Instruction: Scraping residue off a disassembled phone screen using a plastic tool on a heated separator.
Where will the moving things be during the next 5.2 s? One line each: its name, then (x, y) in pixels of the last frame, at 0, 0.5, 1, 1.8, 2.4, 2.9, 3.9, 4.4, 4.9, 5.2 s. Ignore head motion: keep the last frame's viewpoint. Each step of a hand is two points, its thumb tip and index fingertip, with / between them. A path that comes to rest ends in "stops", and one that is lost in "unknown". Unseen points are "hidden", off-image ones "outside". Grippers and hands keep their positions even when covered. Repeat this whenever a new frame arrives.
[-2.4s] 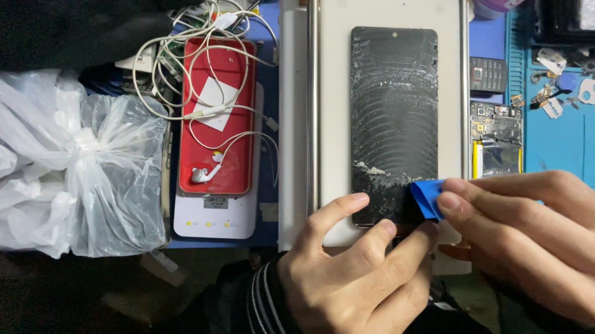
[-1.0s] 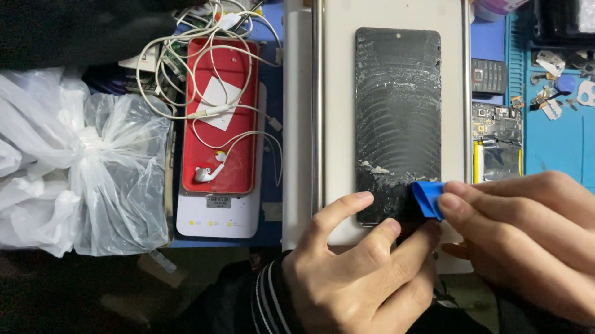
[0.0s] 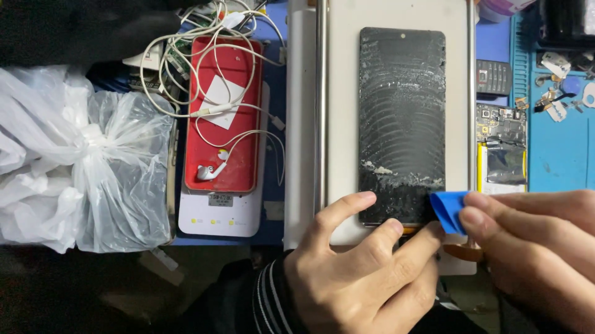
folded blue plastic scraper: (449, 210) (470, 218) (525, 197) (491, 202) (474, 207) (461, 207) (448, 172) (445, 196) (455, 206) (451, 204)
left hand: (426, 256)/(428, 257) (428, 258)/(430, 257) (434, 254)/(433, 256) (442, 268)/(440, 254) (438, 278)/(441, 254) (439, 270)/(439, 257) (425, 254)/(423, 256) (427, 252)/(422, 257) (429, 255)/(427, 256) (430, 258)/(424, 256)
right hand: (464, 251)/(455, 221) (479, 229)/(492, 215) (528, 228)/(515, 207) (491, 235)/(497, 218) (485, 238)/(491, 192) (476, 237)/(479, 212) (459, 230)/(450, 200) (459, 256)/(448, 213) stops

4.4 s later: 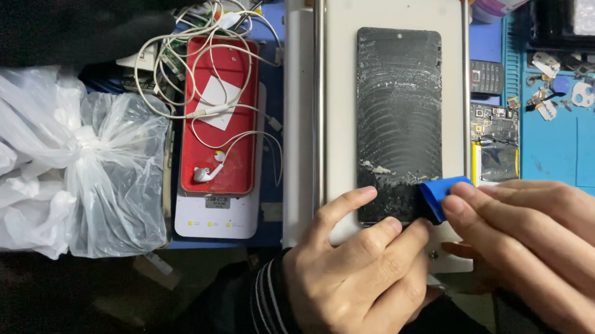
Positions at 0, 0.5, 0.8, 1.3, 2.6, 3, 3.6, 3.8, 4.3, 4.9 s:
folded blue plastic scraper: (441, 197) (451, 206) (447, 205) (446, 195) (437, 194) (443, 204) (438, 195) (446, 200) (472, 191) (447, 202)
left hand: (424, 253)/(420, 258) (427, 256)/(425, 257) (428, 259)/(422, 257) (429, 261)/(423, 256) (427, 262)/(421, 260) (428, 260)/(423, 258) (430, 264)/(421, 263) (429, 258)/(425, 258) (435, 267)/(425, 261) (429, 262)/(425, 262)
right hand: (455, 256)/(445, 214) (455, 257)/(449, 216) (455, 256)/(448, 216) (462, 260)/(450, 210) (452, 254)/(444, 207) (454, 256)/(445, 219) (455, 252)/(443, 207) (458, 253)/(450, 215) (482, 205)/(483, 203) (456, 240)/(449, 214)

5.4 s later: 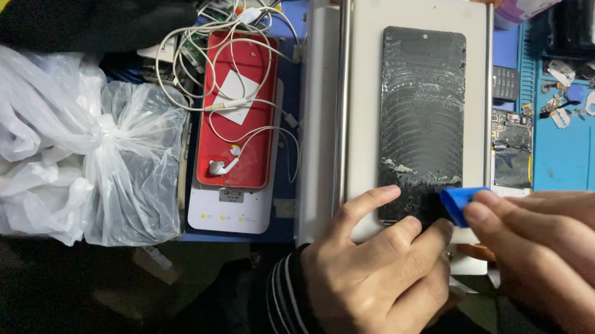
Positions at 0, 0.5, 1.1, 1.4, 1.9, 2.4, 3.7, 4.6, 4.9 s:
folded blue plastic scraper: (459, 203) (479, 201) (446, 206) (437, 179) (426, 200) (423, 189) (418, 200) (417, 201) (416, 193)
left hand: (443, 253)/(436, 260) (437, 254)/(433, 259) (445, 259)/(439, 266) (450, 271)/(445, 265) (440, 268)/(439, 269) (439, 271)/(435, 283) (429, 275)/(426, 276) (432, 271)/(432, 273) (433, 282)/(434, 277)
right hand: (469, 254)/(462, 218) (496, 208)/(499, 218) (460, 256)/(448, 221) (463, 234)/(444, 200) (445, 259)/(433, 213) (445, 251)/(425, 208) (425, 253)/(421, 213) (429, 254)/(416, 216) (432, 267)/(411, 218)

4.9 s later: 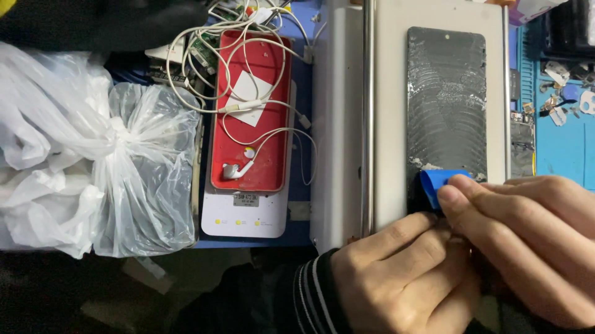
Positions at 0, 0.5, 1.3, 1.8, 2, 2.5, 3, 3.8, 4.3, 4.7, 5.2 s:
folded blue plastic scraper: (440, 186) (445, 205) (440, 187) (443, 202) (439, 191) (448, 204) (446, 193) (480, 203) (448, 178) (452, 189) (455, 191)
left hand: (473, 273)/(472, 267) (474, 266)/(474, 266) (476, 266)/(478, 264) (477, 267)/(478, 268) (473, 267)/(477, 265) (476, 269)/(474, 269) (477, 267)/(477, 269) (480, 270)/(481, 263) (484, 281)/(486, 261) (486, 266)/(483, 265) (490, 269)/(484, 269)
right hand: (459, 260)/(438, 211) (455, 254)/(440, 216) (450, 235)/(436, 201) (453, 251)/(440, 212) (456, 245)/(437, 205) (461, 251)/(447, 213) (466, 242)/(445, 208) (484, 240)/(481, 220) (463, 214)/(445, 193) (465, 229)/(447, 205) (468, 234)/(452, 205)

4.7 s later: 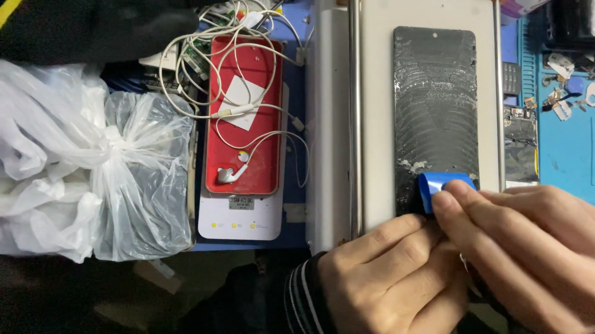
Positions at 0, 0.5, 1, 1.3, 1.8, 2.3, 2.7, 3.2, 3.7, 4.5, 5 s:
folded blue plastic scraper: (438, 188) (441, 191) (434, 191) (439, 203) (430, 192) (431, 175) (435, 192) (436, 189) (450, 205) (548, 203) (537, 201)
left hand: (465, 265)/(463, 264) (468, 268)/(464, 268) (467, 282)/(468, 268) (462, 265)/(463, 267) (461, 272)/(466, 269) (463, 281)/(470, 267) (460, 275)/(461, 276) (462, 284)/(467, 273) (470, 278)/(469, 275) (476, 270)/(475, 254) (530, 293)/(497, 224)
right hand: (452, 229)/(433, 205) (454, 233)/(437, 204) (440, 214)/(428, 202) (449, 242)/(433, 212) (437, 227)/(422, 204) (442, 216)/(425, 195) (451, 236)/(433, 206) (449, 232)/(430, 205) (461, 251)/(445, 224) (543, 207)/(552, 180) (526, 215)/(554, 177)

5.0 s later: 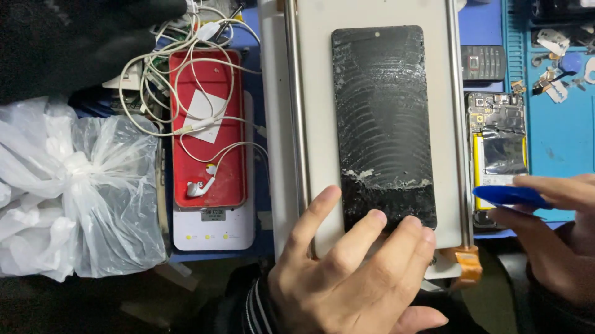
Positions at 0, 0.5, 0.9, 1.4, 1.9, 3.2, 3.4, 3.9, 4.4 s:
folded blue plastic scraper: (511, 197) (442, 205) (438, 189) (439, 193) (442, 192) (448, 204) (441, 188) (438, 178) (446, 189)
left hand: (447, 314)/(435, 236) (422, 231)/(434, 223) (416, 232)/(428, 232) (419, 241)/(429, 241) (417, 246)/(429, 242) (420, 235)/(428, 241) (421, 244)/(426, 247) (421, 247)/(429, 246) (421, 242)/(429, 245)
right hand: (503, 211)/(527, 171) (449, 233)/(458, 220) (452, 251)/(442, 203) (451, 261)/(443, 214) (453, 254)/(444, 213) (461, 249)/(460, 222) (452, 243)/(446, 207) (450, 241)/(444, 200) (460, 242)/(452, 212)

